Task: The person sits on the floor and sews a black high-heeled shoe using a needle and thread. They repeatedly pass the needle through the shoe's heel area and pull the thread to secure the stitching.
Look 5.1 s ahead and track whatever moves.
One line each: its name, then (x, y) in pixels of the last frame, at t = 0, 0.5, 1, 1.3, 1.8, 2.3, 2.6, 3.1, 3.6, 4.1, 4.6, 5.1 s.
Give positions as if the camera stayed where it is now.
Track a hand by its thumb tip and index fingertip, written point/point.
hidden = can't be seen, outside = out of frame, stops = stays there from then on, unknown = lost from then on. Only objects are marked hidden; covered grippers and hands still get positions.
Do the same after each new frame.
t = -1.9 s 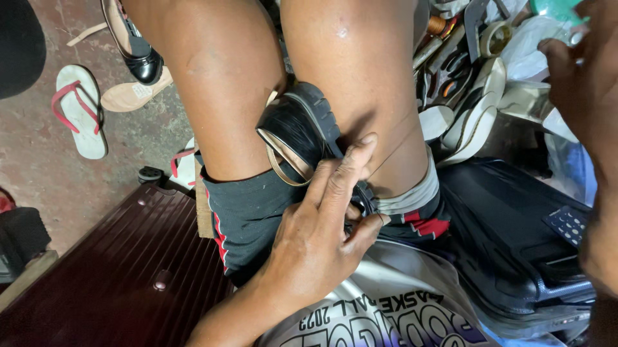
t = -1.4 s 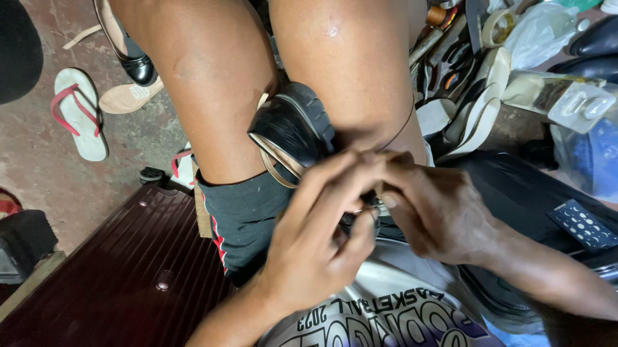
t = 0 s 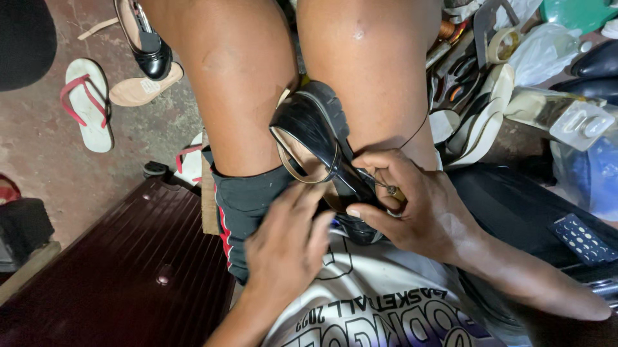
black strapped shoe with chunky sole: (323, 159) (326, 161) (326, 162) (326, 161) (333, 160) (331, 159) (326, 161) (309, 162) (313, 176) (320, 176) (347, 159) (345, 159)
sewing awl with wooden handle: (388, 189) hidden hidden hidden hidden (422, 144) (413, 168) (398, 205) (400, 214) (398, 203) (395, 192) hidden
dark sewing thread: (413, 135) (418, 132) (393, 186) (422, 122) (426, 126) (430, 124) (393, 200) (469, 162) (469, 162) (455, 143) (407, 137) (407, 137)
left hand: (326, 210)/(316, 187) (343, 192)/(332, 201) (340, 204)/(328, 179) (350, 199)/(340, 194) (339, 195)/(337, 181) (361, 194)/(340, 187) (347, 199)/(331, 206) (335, 222)/(332, 218) (341, 245)/(334, 228) (346, 220)/(333, 219) (366, 189)/(360, 189) (368, 183)/(358, 181)
right hand: (357, 211)/(365, 164) (382, 229)/(377, 156) (409, 178)/(415, 183) (428, 154)/(425, 179) (378, 159)/(406, 178) (414, 153)/(419, 179) (429, 188)/(434, 192) (365, 233)/(367, 177) (371, 244)/(370, 188) (437, 215)/(420, 213) (422, 211)/(402, 186) (430, 219)/(394, 167)

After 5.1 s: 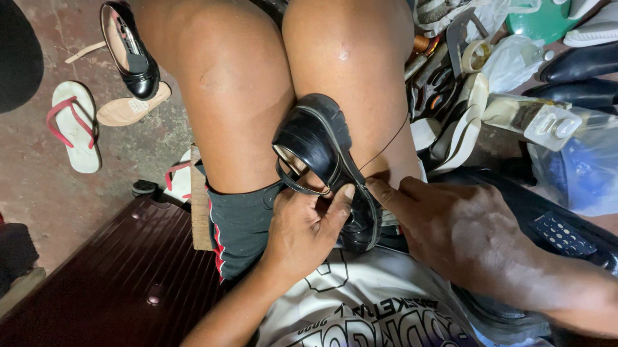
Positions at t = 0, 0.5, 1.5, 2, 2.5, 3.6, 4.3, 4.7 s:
sewing awl with wooden handle: hidden hidden (352, 187) (353, 185) (363, 181) (361, 186) (356, 192) (370, 184)
dark sewing thread: (387, 146) (387, 146) hidden hidden hidden (400, 123) (390, 138) (387, 143)
left hand: (349, 190)/(340, 189) (341, 184)/(333, 178) (334, 208)/(324, 156) (330, 214)/(306, 200) (283, 235)/(275, 209) (327, 204)/(324, 190) (330, 205)/(326, 196) (330, 202)/(330, 191)
right hand: (412, 223)/(375, 175) (389, 202)/(366, 176) (366, 190)/(350, 181) (362, 193)/(361, 183) (383, 182)/(362, 175) (378, 197)/(371, 181) (375, 193)/(366, 178) (370, 193)/(408, 174)

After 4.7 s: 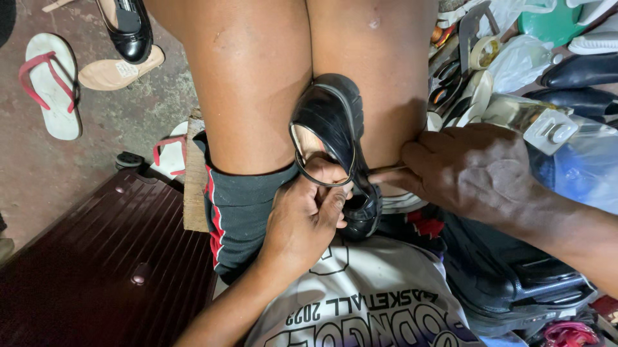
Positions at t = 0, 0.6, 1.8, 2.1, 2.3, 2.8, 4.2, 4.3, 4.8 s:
black strapped shoe with chunky sole: (336, 154) (335, 139) (334, 143) (334, 141) (337, 139) (338, 150) (330, 148) stops
sewing awl with wooden handle: (384, 172) (396, 182) hidden hidden hidden (420, 185) hidden hidden (462, 157)
dark sewing thread: (422, 129) (427, 138) (429, 134) (415, 139) (419, 142) (413, 144) (426, 132) (425, 132) (402, 175)
left hand: (343, 187)/(344, 176) (392, 215)/(382, 193) (394, 222)/(392, 139) (396, 219)/(398, 136) (399, 214)/(396, 128) (319, 201)/(318, 185) (337, 183)/(328, 196) (326, 184)/(320, 201) (337, 197)/(325, 181)
right hand: (385, 181)/(425, 165) (421, 182)/(446, 171) (401, 170)/(408, 167) (559, 68)/(570, 48) (452, 171)/(436, 142) (422, 200)/(404, 160) (370, 224)/(382, 155) (365, 213)/(377, 168) (432, 167)/(430, 181)

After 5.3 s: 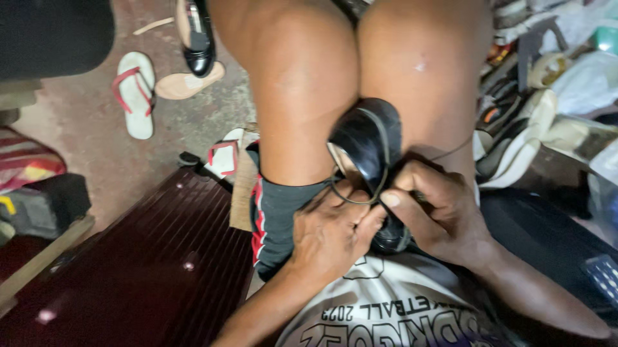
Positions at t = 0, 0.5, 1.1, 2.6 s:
sewing awl with wooden handle: (464, 177) (437, 161) (411, 207) hidden
dark sewing thread: (449, 152) (457, 144) (446, 169) (446, 169)
left hand: (382, 212)/(372, 202) (397, 222)/(378, 190) (379, 213)/(374, 191) (390, 211)/(379, 199)
right hand: (391, 194)/(406, 205) (435, 177)/(420, 189) (451, 228)/(428, 201) (444, 227)/(423, 196)

